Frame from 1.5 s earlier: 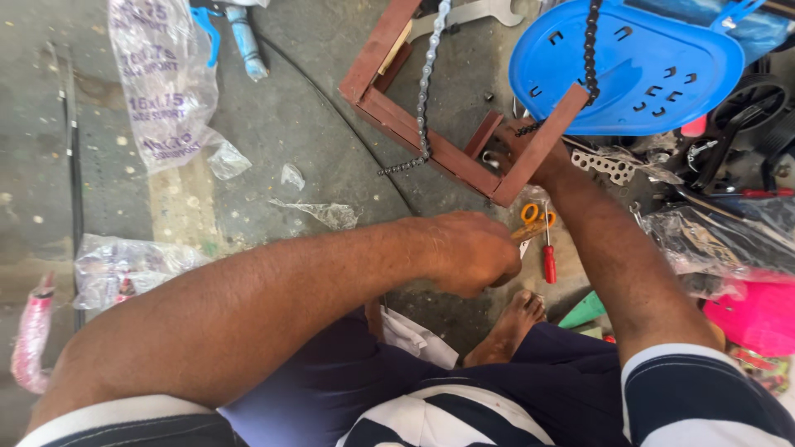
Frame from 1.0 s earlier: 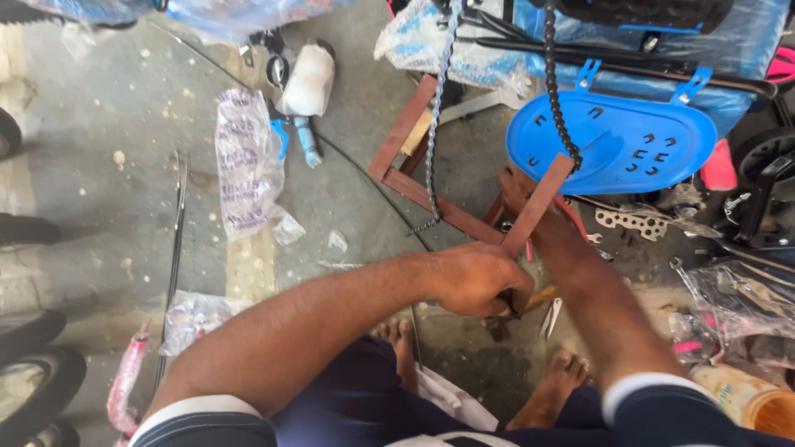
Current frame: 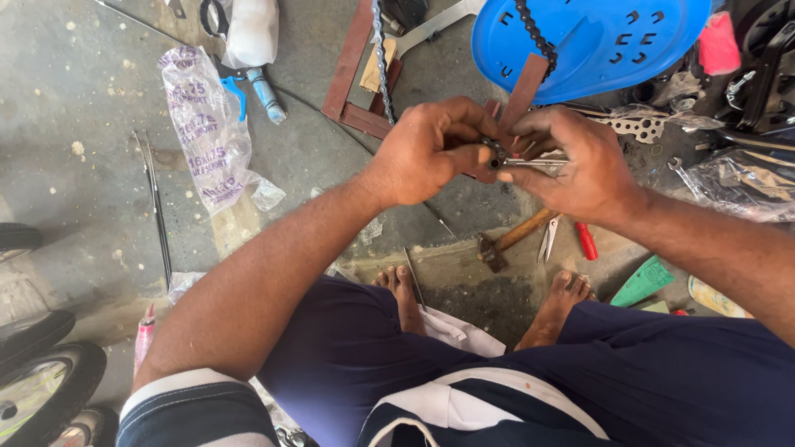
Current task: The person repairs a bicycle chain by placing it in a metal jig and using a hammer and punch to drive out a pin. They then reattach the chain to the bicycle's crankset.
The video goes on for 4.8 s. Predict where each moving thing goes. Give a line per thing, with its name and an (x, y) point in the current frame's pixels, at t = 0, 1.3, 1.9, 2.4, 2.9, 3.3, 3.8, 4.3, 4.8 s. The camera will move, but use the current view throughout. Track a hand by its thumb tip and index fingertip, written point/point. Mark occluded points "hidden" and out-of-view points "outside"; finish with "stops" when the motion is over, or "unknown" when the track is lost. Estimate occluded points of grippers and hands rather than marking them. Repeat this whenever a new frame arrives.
bicycle chain: (381, 62) (380, 88) (384, 105) (392, 107) (388, 108) (389, 109) (389, 110) (383, 85) (382, 90)
wooden-handled hammer: (514, 236) (514, 236) (489, 223) (391, 201) (375, 213) (511, 219) (444, 234) stops
left hand: (485, 152)/(492, 129) (484, 174)/(485, 166) (476, 178)/(482, 164) (479, 178)/(485, 165) (478, 177)/(488, 161) (488, 170)/(493, 154) (482, 166)/(492, 152) (480, 172)/(490, 154) (476, 173)/(485, 153)
right hand: (501, 179)/(516, 141) (528, 225)/(526, 214) (570, 241)/(553, 208) (589, 183)/(574, 171) (583, 178)/(562, 167) (600, 228)/(585, 185) (455, 274)/(454, 271) (433, 295)/(414, 285) (481, 268)/(457, 259)

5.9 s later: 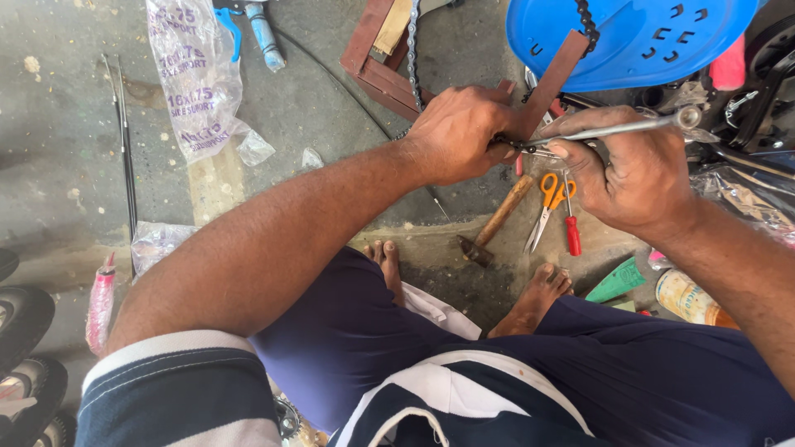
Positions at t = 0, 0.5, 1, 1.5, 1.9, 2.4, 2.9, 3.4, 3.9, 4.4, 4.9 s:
bicycle chain: (412, 56) (404, 62) (405, 36) outside outside (401, 2) (393, 6) (397, 18) (396, 22) stops
wooden-handled hammer: (497, 221) (497, 221) (501, 214) (684, 233) outside outside (748, 83) (744, 170) outside outside outside
long thin metal punch: (609, 129) (575, 138) (557, 140) (554, 121) (547, 126) (546, 120) (559, 123) (580, 127) (586, 131) (586, 129) (557, 180)
left hand: (508, 158)/(521, 139) (515, 156)/(522, 135) (509, 155)/(516, 137) (507, 148)/(508, 130) (500, 147)/(507, 134) (500, 146)/(512, 129) (504, 150)/(505, 131) (501, 146)/(508, 127) (505, 150)/(513, 128) (499, 147)/(508, 126) (501, 143)/(507, 123)
right hand: (549, 144)/(560, 132) (524, 151)/(540, 133) (489, 234)/(483, 226) (679, 253)/(664, 211) (777, 158)/(783, 118) (751, 154)/(764, 114) (592, 145)/(645, 105) (593, 163)/(624, 127) (632, 142)/(667, 95) (625, 146)/(657, 98) (644, 130)/(679, 98)

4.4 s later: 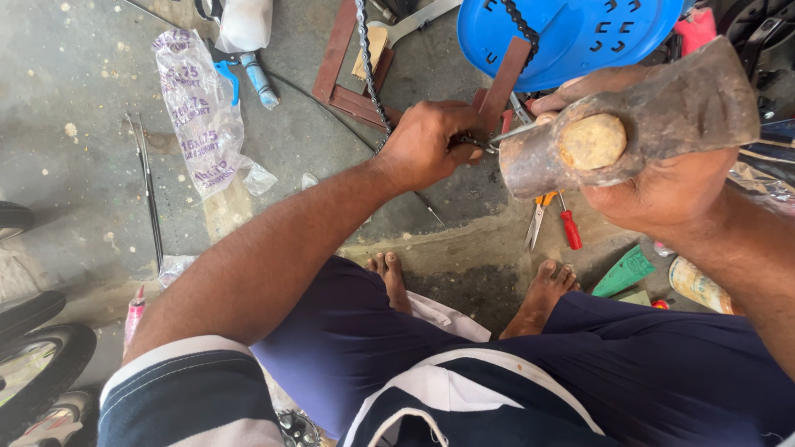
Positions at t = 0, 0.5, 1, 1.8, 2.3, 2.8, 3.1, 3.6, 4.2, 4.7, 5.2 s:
bicycle chain: (366, 62) (365, 63) (369, 63) (366, 69) (371, 68) (370, 68) (366, 71) stops
wooden-handled hammer: (621, 134) (651, 127) (552, 122) (673, 78) (574, 79) (537, 126) (534, 127) (536, 126) (606, 134) hidden hidden
long thin metal punch: (515, 133) (515, 153) (514, 198) (558, 129) hidden (493, 195) (484, 198) (506, 196) (498, 147) (471, 156) (470, 165)
right hand: (558, 144)/(574, 99) (575, 128)/(597, 96) (515, 136)/(529, 122) (624, 81)/(622, 95) (524, 126)/(550, 98) (501, 144)/(507, 126) (500, 144)/(507, 127) (500, 145)/(506, 128) (584, 123)/(597, 107) (543, 157)/(567, 105) (520, 156)/(531, 103)

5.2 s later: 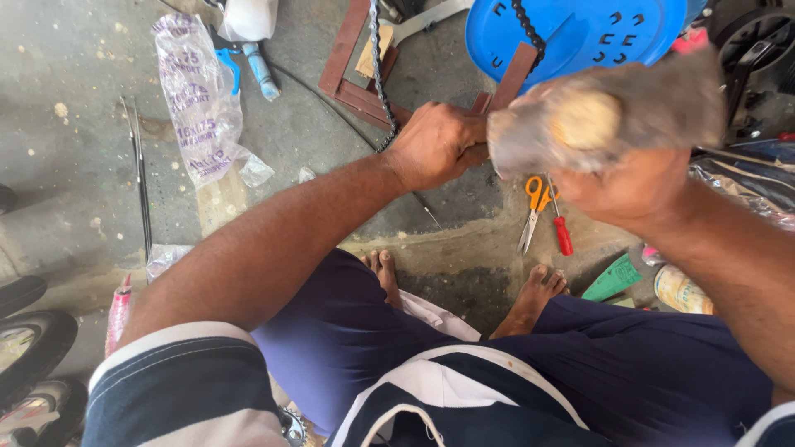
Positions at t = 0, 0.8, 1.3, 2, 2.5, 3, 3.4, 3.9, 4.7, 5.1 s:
bicycle chain: (376, 68) (378, 48) (382, 44) (409, 54) (415, 57) (414, 23) outside outside (377, 39) (377, 39)
wooden-handled hammer: hidden hidden hidden outside (778, 132) (700, 137) (560, 185) (567, 207) stops
long thin metal punch: (517, 139) (515, 138) (548, 140) (618, 145) (632, 149) (592, 172) (519, 249) (503, 252) stops
red-handled pliers: (528, 126) (528, 126) (528, 126) (528, 126) (528, 126) (528, 126) (528, 126) (540, 128) (610, 184) (641, 96)
long silver wrench: (529, 156) (529, 156) (529, 156) (529, 156) (529, 156) (529, 156) (529, 156) (529, 156) (608, 205) (612, 223)
left hand: (491, 157)/(494, 143) (492, 157)/(497, 138) (479, 153)/(485, 131) (528, 220)/(555, 156) (531, 220)/(556, 184) (531, 141)/(538, 108) (533, 136)/(544, 117) (532, 132)/(528, 119) (509, 105)/(520, 83) (502, 104)/(516, 78)
right hand: (535, 154)/(550, 102) (629, 143)/(625, 90) (563, 143)/(610, 70) (675, 101)/(684, 92) (710, 100)/(708, 111) (617, 155)/(634, 135) (533, 219)/(542, 203) (549, 146)/(558, 133) (623, 207)/(617, 197) (622, 176)/(601, 141)

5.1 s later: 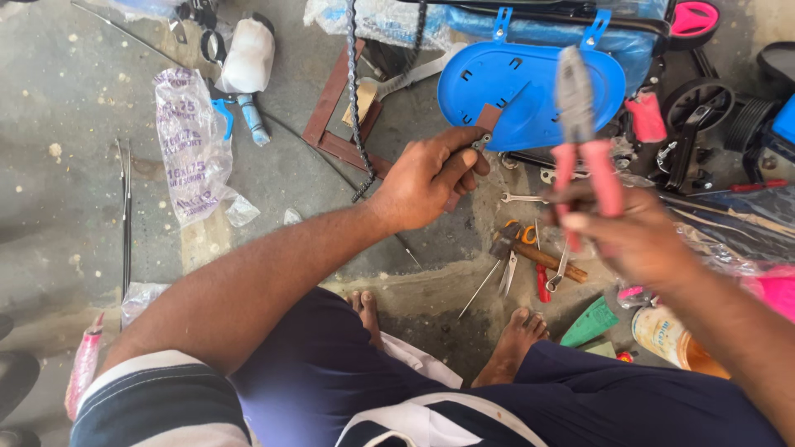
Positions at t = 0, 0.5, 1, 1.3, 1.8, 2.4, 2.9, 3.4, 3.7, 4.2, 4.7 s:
bicycle chain: (354, 99) (354, 99) (354, 99) (354, 99) (354, 99) (380, 116) (390, 99) (383, 100) (381, 101) (386, 104) (393, 104)
red-handled pliers: (581, 149) (519, 179) (526, 192) (584, 228) (513, 278) stops
short piece of chain links: (482, 142) (477, 139) (478, 147) (459, 150) (483, 216) (495, 195) (520, 175) (517, 172) (506, 176) (501, 181) (499, 187)
left hand: (471, 153)/(483, 132) (471, 149)/(469, 141) (472, 152)/(469, 143) (455, 158)/(459, 148) (480, 212)/(490, 133) (373, 206)/(387, 195) (476, 210)/(484, 188) (491, 184)/(487, 160) (492, 190)/(489, 170) (493, 192)/(492, 177) (497, 199)/(498, 185)
right hand: (578, 216)/(560, 186) (523, 231)/(520, 198) (548, 237)/(538, 239) (581, 260)/(573, 247) (506, 228)/(503, 184) (504, 201)/(496, 182) (530, 188)/(515, 164) (516, 184)/(517, 163) (514, 185)/(517, 164) (508, 187)/(505, 169) (509, 187)/(510, 172)

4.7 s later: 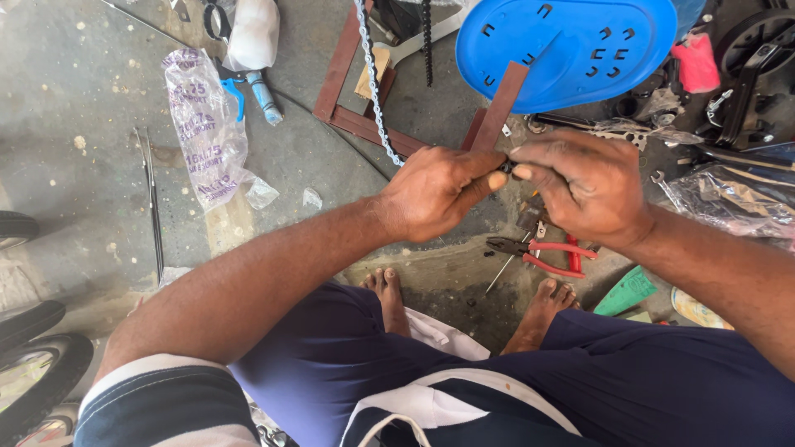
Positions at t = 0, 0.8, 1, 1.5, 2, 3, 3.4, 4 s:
bicycle chain: (373, 84) (373, 85) (367, 88) (372, 93) (371, 97) (352, 124) stops
wooden-handled hammer: (534, 220) hidden hidden hidden hidden (565, 222) (568, 201) (519, 178)
left hand: (504, 182)/(507, 165) (489, 202)/(483, 192) (493, 197)/(494, 179) (475, 169)/(478, 160) (470, 163)/(468, 152) (457, 165)/(448, 155) (450, 167)/(440, 153) (452, 163)/(450, 151)
right hand: (520, 166)/(520, 149) (521, 190)/(511, 181) (522, 190)/(518, 174) (498, 195)/(514, 170) (499, 205)/(507, 189) (569, 236)/(575, 218) (556, 215)/(564, 192) (513, 207)/(517, 184)

